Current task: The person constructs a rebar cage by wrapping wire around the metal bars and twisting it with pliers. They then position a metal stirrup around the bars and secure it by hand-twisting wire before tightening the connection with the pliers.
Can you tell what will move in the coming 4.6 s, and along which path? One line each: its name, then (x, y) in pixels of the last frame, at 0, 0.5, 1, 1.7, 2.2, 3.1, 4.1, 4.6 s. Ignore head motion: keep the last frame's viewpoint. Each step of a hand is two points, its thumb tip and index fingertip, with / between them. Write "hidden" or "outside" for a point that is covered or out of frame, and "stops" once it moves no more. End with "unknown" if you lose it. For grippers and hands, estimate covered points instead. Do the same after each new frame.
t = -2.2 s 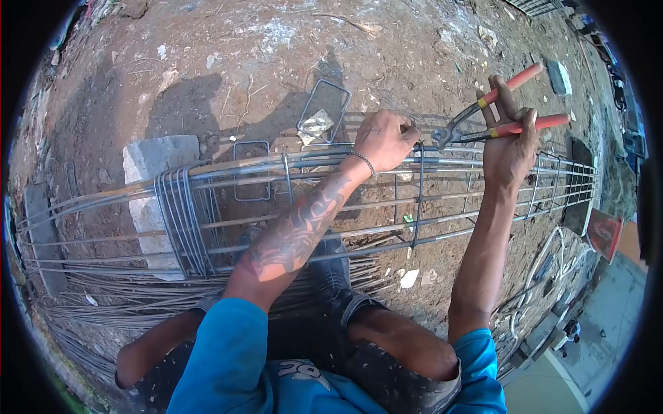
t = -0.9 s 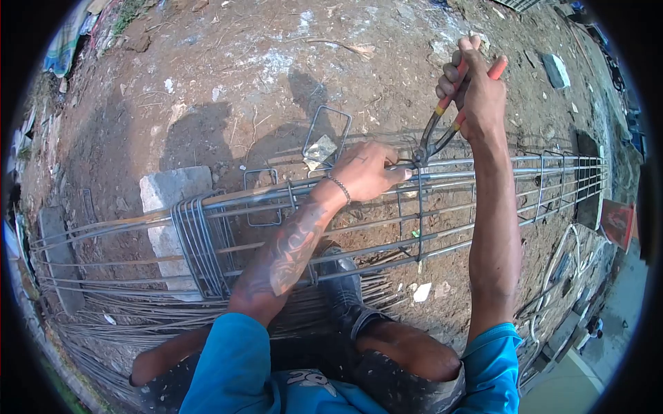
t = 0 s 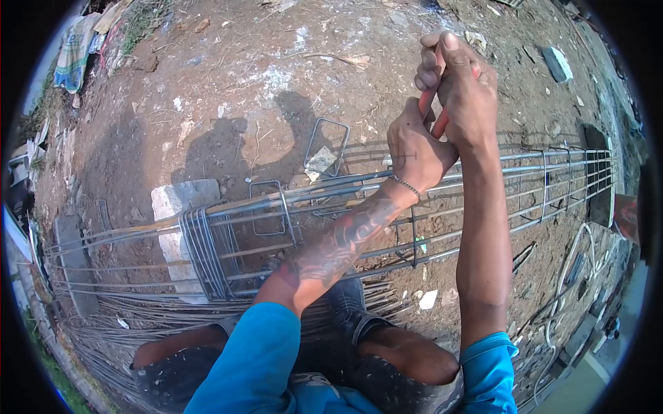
red-handled pliers: (433, 114) (452, 143) (410, 95) (411, 93) (426, 92) (423, 103) (453, 129) (501, 266)
left hand: (455, 122)/(435, 121) (467, 151)/(459, 149) (424, 100)/(410, 106) (429, 109)/(415, 113) (443, 99)/(437, 110) (441, 109)/(432, 113) (433, 142)/(414, 112) (444, 279)/(434, 261)
right hand: (443, 38)/(422, 44) (537, 105)/(464, 83) (399, 52)/(397, 62) (392, 46)/(400, 61) (401, 32)/(415, 51) (431, 30)/(413, 48) (457, 51)/(455, 69) (560, 271)/(578, 245)

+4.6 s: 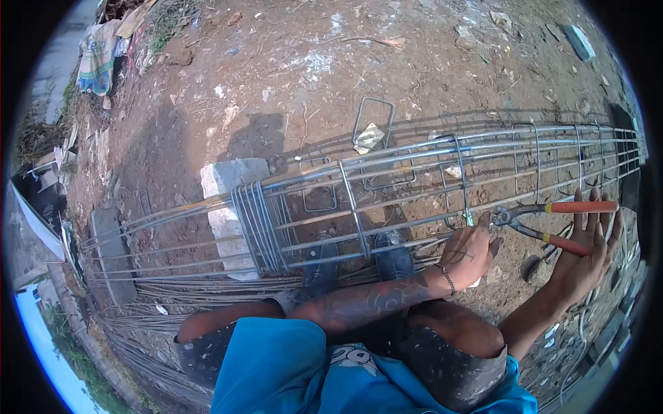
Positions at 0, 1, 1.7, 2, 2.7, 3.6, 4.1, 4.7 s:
red-handled pliers: (549, 223) hidden (519, 273) stops
thin tie wire: hidden (480, 230) (460, 229) (466, 223) (466, 222) (463, 213) (468, 219) (471, 213)
left hand: (496, 242)/(486, 225) (473, 199)/(490, 237) (461, 206)/(468, 227) (461, 197)/(468, 217) (457, 200)/(473, 220) (460, 197)/(447, 215) (462, 203)/(459, 216) (477, 231)/(466, 203)
right hand: (601, 227)/(614, 205) (505, 238)/(505, 222) (485, 234)/(505, 202) (488, 230)/(487, 215) (481, 228)/(477, 216) (483, 210)/(472, 204) (490, 211)/(483, 210) (496, 203)/(487, 203)

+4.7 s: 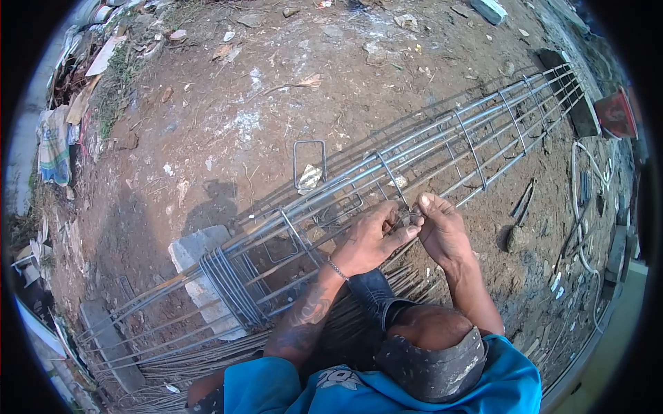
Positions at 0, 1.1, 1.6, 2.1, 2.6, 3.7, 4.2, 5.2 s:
thin tie wire: (406, 216) (396, 213) (387, 200) (381, 206) (385, 211) (388, 205) (379, 209) (383, 214)
left hand: (416, 231)/(401, 209) (352, 186)/(367, 178) (338, 188)/(349, 183) (350, 193)/(367, 191) (366, 201)/(380, 195) (364, 200)/(362, 181) (315, 176)/(307, 176) (380, 192)/(385, 187)
right hand: (426, 198)/(419, 202) (425, 197)/(416, 198) (424, 190)/(415, 177) (398, 200)/(394, 196) (402, 198)/(400, 199) (402, 196)/(397, 197) (414, 200)/(409, 200) (388, 204)/(385, 206)

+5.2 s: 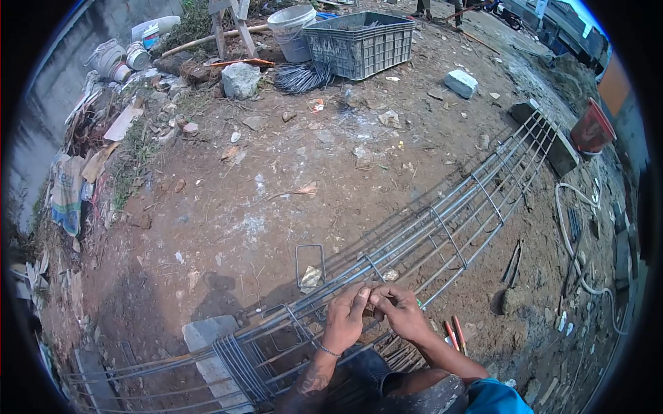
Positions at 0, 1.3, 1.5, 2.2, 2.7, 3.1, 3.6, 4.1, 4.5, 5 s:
thin tie wire: (371, 306) (390, 296) (401, 285) (410, 269) (408, 271) (401, 276) (404, 280) (400, 277) (408, 279) (398, 276)
left hand: (366, 290)/(371, 286) (398, 314)/(386, 304) (392, 308)/(381, 307) (392, 282)/(387, 272) (393, 285)/(386, 285) (382, 284)/(379, 285) (387, 299)/(383, 291) (372, 296)/(364, 304) (400, 291)/(398, 293) (386, 282)/(383, 288)
right hand: (374, 298)/(373, 300) (396, 272)/(394, 274) (421, 250)/(419, 253) (438, 239)/(434, 240) (433, 237)/(431, 237) (430, 241)/(428, 240) (439, 238)/(435, 239) (436, 238)/(434, 239) (432, 242)/(432, 246) (423, 252)/(420, 257)

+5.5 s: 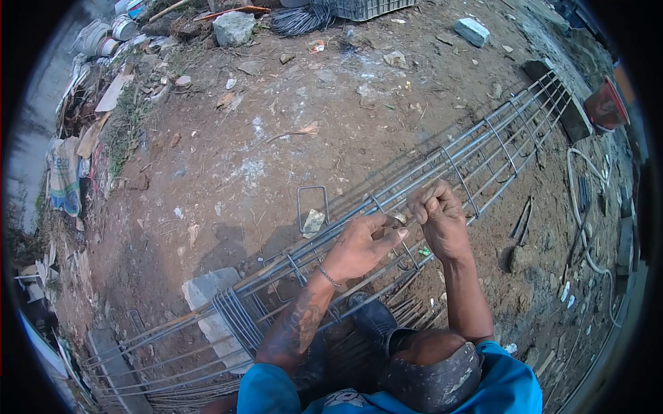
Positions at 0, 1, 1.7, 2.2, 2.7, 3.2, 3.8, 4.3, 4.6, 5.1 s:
thin tie wire: (410, 221) (398, 233) (430, 188) (441, 188) (457, 95) (270, 205) (422, 204) (423, 180) (413, 176) (381, 164)
left hand: (404, 233)/(397, 233) (373, 217)/(384, 229) (338, 209)/(354, 209) (427, 230)/(414, 213) (336, 141)/(307, 122) (159, 287)/(174, 245) (245, 269)/(230, 231) (278, 243)/(275, 217) (236, 237)/(242, 203) (194, 250)/(218, 197)
right hand: (432, 198)/(428, 202) (418, 226)/(418, 234) (495, 167)/(497, 166) (473, 149)/(470, 150) outside (344, 40)/(345, 49) (495, 40)/(476, 42) (465, 43)/(454, 46) (471, 34)/(457, 40) (462, 37)/(443, 45)

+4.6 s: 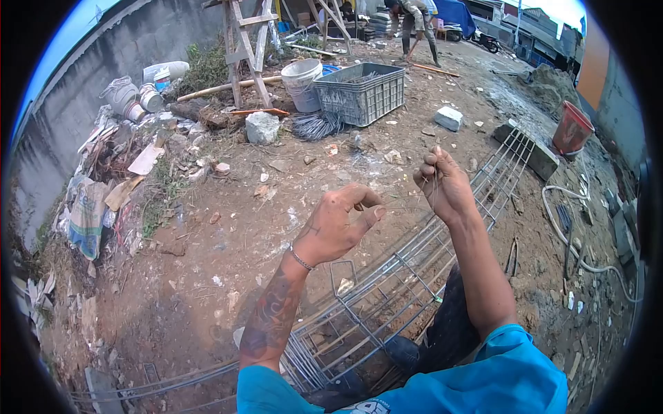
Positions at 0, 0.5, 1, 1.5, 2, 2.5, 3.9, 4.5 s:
thin tie wire: (427, 195) (418, 192) (425, 192) (414, 210) (391, 220) (376, 213) (381, 199) (372, 195)
left hand: (383, 212)/(376, 207) (378, 208)/(375, 200) (372, 194)/(379, 194) (367, 214)/(375, 193) (395, 200)/(389, 189) (382, 194)/(384, 190) (377, 195)/(379, 199) (373, 200)/(380, 204)
right hand: (438, 148)/(434, 151) (435, 149)/(429, 154) (442, 150)/(436, 153) (424, 154)/(420, 158) (393, 178)/(390, 184) (388, 184)/(384, 181) (390, 187)/(390, 184) (381, 191)/(379, 191)

